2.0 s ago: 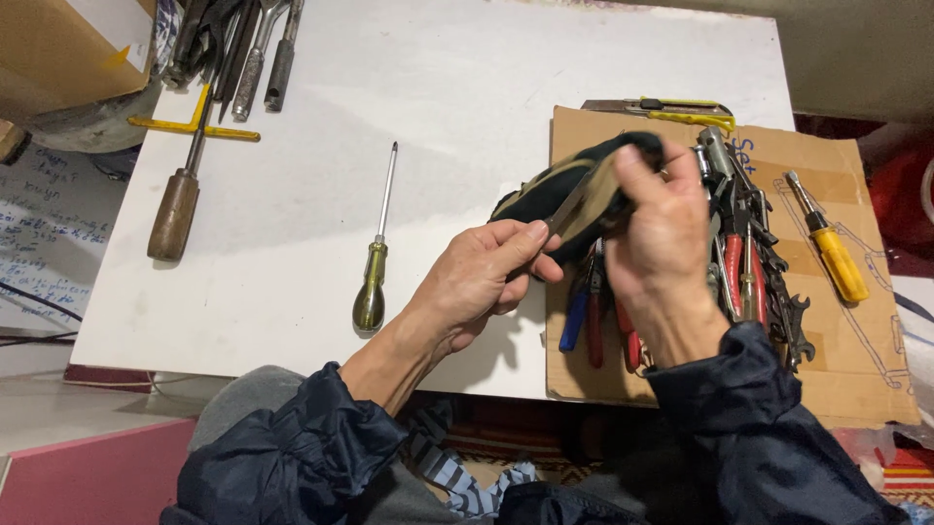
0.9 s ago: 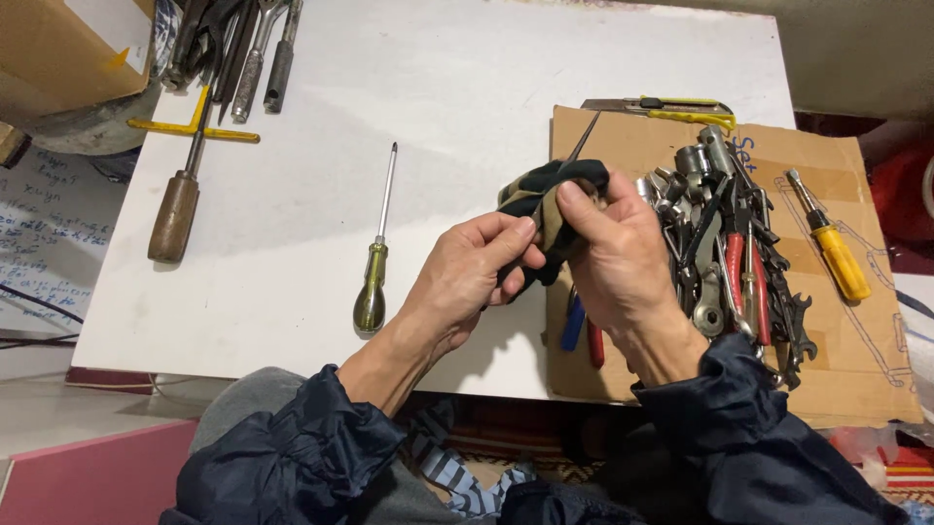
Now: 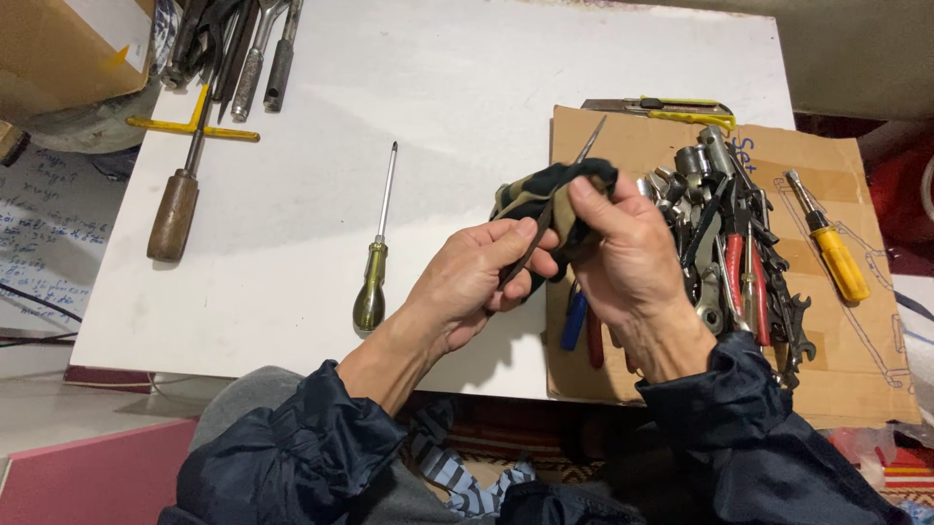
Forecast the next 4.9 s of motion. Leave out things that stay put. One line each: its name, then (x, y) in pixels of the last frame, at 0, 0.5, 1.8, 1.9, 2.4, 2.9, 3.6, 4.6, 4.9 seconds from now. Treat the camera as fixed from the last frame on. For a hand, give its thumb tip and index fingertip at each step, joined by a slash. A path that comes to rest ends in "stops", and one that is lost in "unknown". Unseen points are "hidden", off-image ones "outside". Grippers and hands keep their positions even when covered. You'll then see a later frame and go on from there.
thin metal file: (549, 211) (543, 202) (551, 207) (546, 204) (554, 213) (549, 207) (543, 209) (560, 216) (573, 197)
black and tan striped cloth: (558, 204) (562, 207) (564, 210) (568, 207) (566, 211) (558, 205) (556, 209) (569, 199) (591, 192)
left hand: (534, 217)/(552, 242) (535, 218)/(544, 235) (533, 217)/(544, 237) (529, 216)/(539, 233) (542, 225)/(547, 239) (533, 220)/(554, 241) (528, 224)/(542, 236) (542, 231)/(554, 245) (535, 240)/(539, 240)
right hand: (577, 181)/(578, 178) (581, 172)/(581, 163) (597, 176)/(605, 175) (607, 171)/(614, 164) (583, 183)/(601, 166) (562, 189)/(582, 164) (565, 188)/(585, 167) (596, 166)/(619, 141) (654, 147)/(664, 139)

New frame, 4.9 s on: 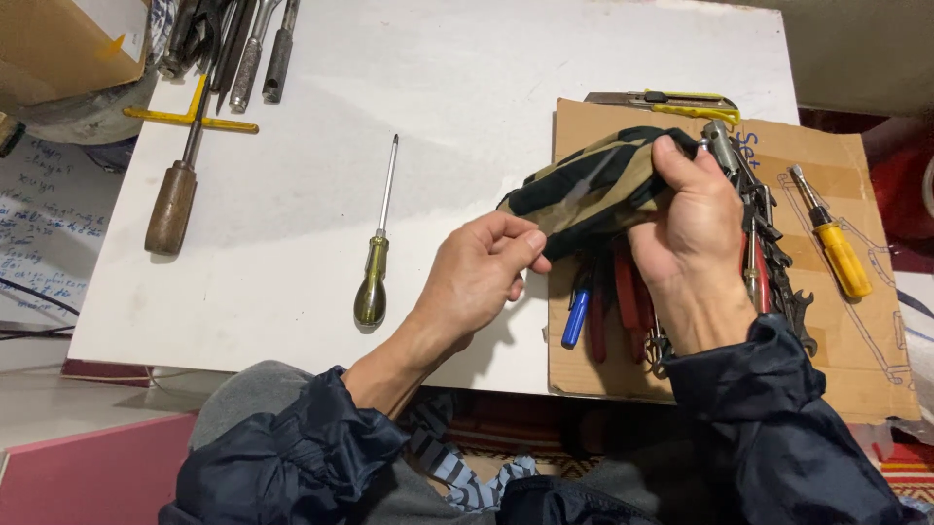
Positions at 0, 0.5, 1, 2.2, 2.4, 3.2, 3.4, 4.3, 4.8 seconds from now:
thin metal file: (578, 191) (573, 205) (558, 221) (539, 203) (552, 210) (522, 247) (517, 248) (513, 177) (546, 177)
black and tan striped cloth: (595, 187) (583, 189) (571, 188) (546, 196) (554, 199) (527, 235) (527, 235) (555, 206) (530, 229)
left hand: (540, 235)/(542, 234) (547, 232)/(555, 239) (536, 226)/(560, 247) (538, 220)/(532, 225) (550, 230)/(543, 243) (496, 239)/(526, 217) (488, 244)/(513, 226) (479, 218)/(497, 209) (509, 223)/(522, 212)
right hand: (660, 140)/(670, 133) (628, 150)/(640, 133) (608, 163)/(609, 149) (544, 196)/(550, 177) (561, 188)/(568, 161) (527, 271)/(518, 237) (521, 272)/(511, 240) (586, 166)/(588, 143) (529, 207)/(525, 179)

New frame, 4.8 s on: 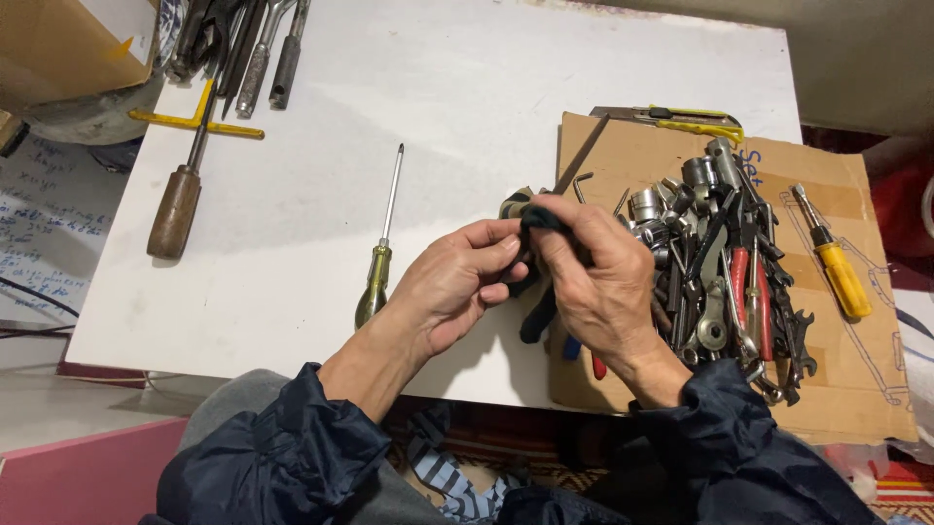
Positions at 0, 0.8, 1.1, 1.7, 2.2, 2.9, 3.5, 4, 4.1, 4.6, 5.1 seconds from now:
thin metal file: (555, 195) (545, 206) (563, 215) (553, 197) (545, 189) (544, 196) (561, 192) (564, 198) (573, 205) (547, 190) (576, 215)
black and tan striped cloth: (539, 248) (535, 235) (573, 205) (545, 221) (570, 207) (558, 227) (573, 204) (561, 223) (575, 209) (564, 231) (598, 198)
left hand: (517, 240)/(530, 229) (510, 243)/(522, 235) (521, 250)/(536, 246) (520, 231)/(533, 227) (510, 223)/(524, 219) (507, 224)/(524, 222) (525, 222)/(539, 223) (528, 225)/(543, 224) (532, 232)/(549, 232) (514, 219)/(534, 215) (534, 234)/(552, 230)
right hand: (538, 226)/(535, 199) (540, 232)/(537, 206) (631, 157)/(642, 133) (560, 203)/(562, 180) (607, 176)/(614, 153) (571, 205)/(574, 179) (608, 165)/(611, 142) (576, 198)/(577, 169) (615, 169)/(617, 139) (558, 220)/(559, 183) (655, 137)/(667, 115)

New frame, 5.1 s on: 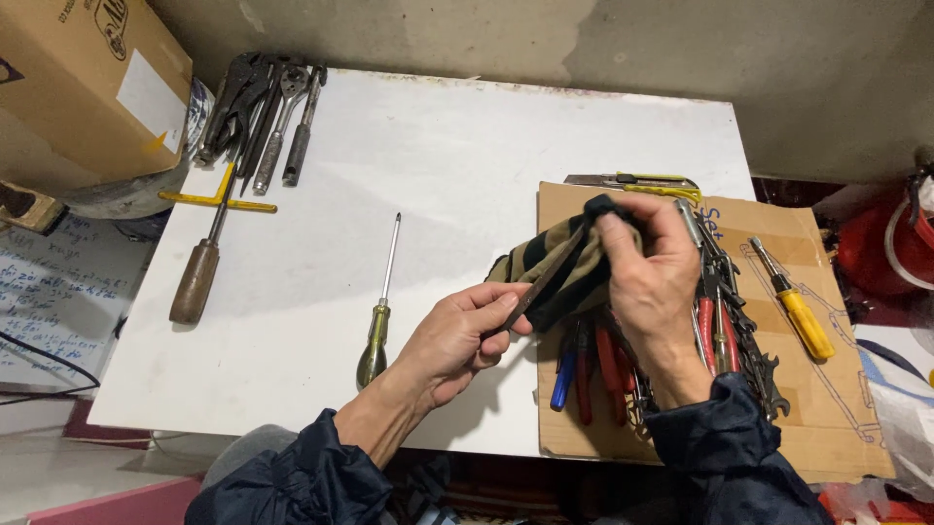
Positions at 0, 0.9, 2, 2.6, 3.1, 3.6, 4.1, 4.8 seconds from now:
thin metal file: (547, 276) (545, 273) (528, 263) (542, 271) (524, 258) (528, 268) (530, 262) (524, 256)
black and tan striped cloth: (563, 262) (559, 261) (556, 267) (559, 261) (518, 302) (536, 280) (534, 285) (520, 293)
left hand: (511, 294)/(528, 289) (510, 292)/(528, 285) (499, 284)/(519, 279) (510, 290)/(527, 280) (496, 278)/(514, 266) (501, 287)/(520, 273) (500, 285)/(520, 269) (498, 279)/(518, 269)
right hand: (605, 212)/(613, 195) (607, 215)/(614, 201) (588, 227)/(599, 204) (587, 221)/(599, 198) (514, 289)/(500, 265) (555, 256)/(546, 236) (543, 262)/(532, 243) (527, 282)/(510, 270)

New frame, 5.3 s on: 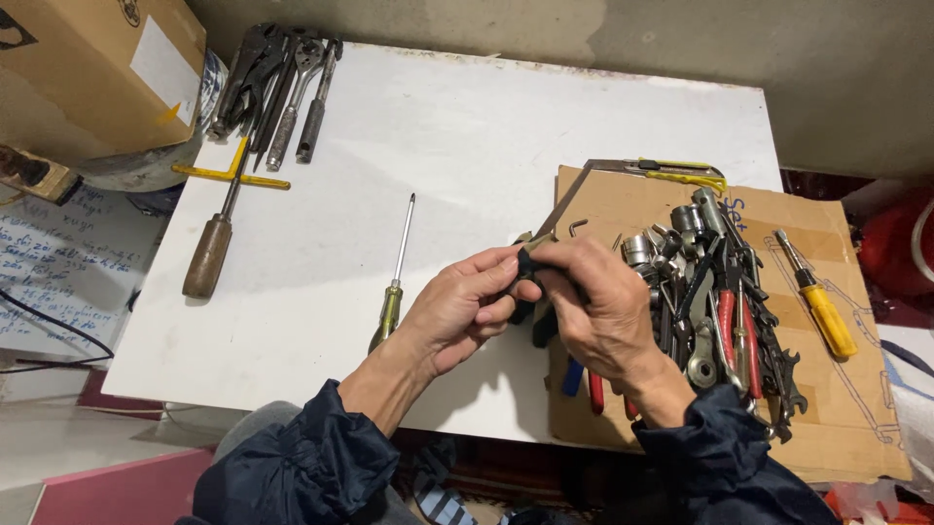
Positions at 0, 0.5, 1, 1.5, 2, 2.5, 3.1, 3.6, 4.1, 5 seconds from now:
thin metal file: (539, 235) (562, 258) (552, 251) (536, 241) (533, 236) (531, 240) (546, 249) (553, 247) (536, 242) (557, 252)
black and tan striped cloth: (536, 280) (581, 248) (561, 269) (547, 273) (523, 274) (521, 276) (543, 275) (561, 262) (532, 279) (561, 257)
left hand: (513, 258)/(535, 250) (530, 277)/(555, 274) (523, 272)/(543, 277) (510, 258)/(530, 259) (488, 240)/(519, 254) (489, 243)/(516, 256) (512, 266)/(532, 266) (520, 272)/(538, 272) (507, 266)/(526, 260) (524, 277)/(543, 275)
right hand: (543, 271)/(529, 256) (632, 208)/(635, 189) (577, 242)/(572, 221) (564, 249)/(557, 229) (533, 276)/(521, 261) (518, 286)/(500, 273) (568, 243)/(559, 227) (595, 230)/(586, 213) (529, 283)/(518, 267) (581, 229)/(587, 216)

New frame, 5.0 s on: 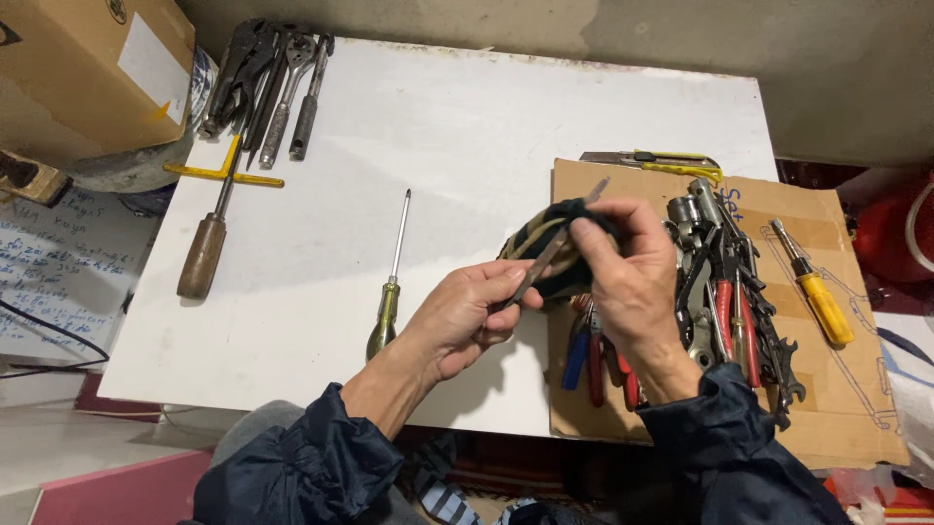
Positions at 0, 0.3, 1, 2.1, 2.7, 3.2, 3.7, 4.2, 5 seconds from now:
thin metal file: (555, 245) (573, 244) (573, 251) (576, 242) (556, 244) (572, 251) (573, 254) (556, 248) (550, 252)
black and tan striped cloth: (559, 249) (579, 241) (581, 249) (582, 244) (560, 249) (568, 246) (573, 250) (552, 257) (548, 258)
left hand: (522, 270)/(542, 268) (531, 278)/(547, 269) (530, 288)/(542, 280) (535, 284)/(541, 271) (534, 279)/(538, 271) (538, 284)/(550, 281) (538, 281)/(551, 276) (533, 274)/(542, 268) (530, 282)/(542, 272)
right hand: (579, 221)/(584, 207) (626, 196)/(641, 187) (625, 199)/(640, 192) (637, 194)/(648, 182) (599, 211)/(604, 194) (616, 205)/(624, 191) (622, 200)/(635, 188) (576, 229)/(584, 213) (578, 217)/(589, 200)

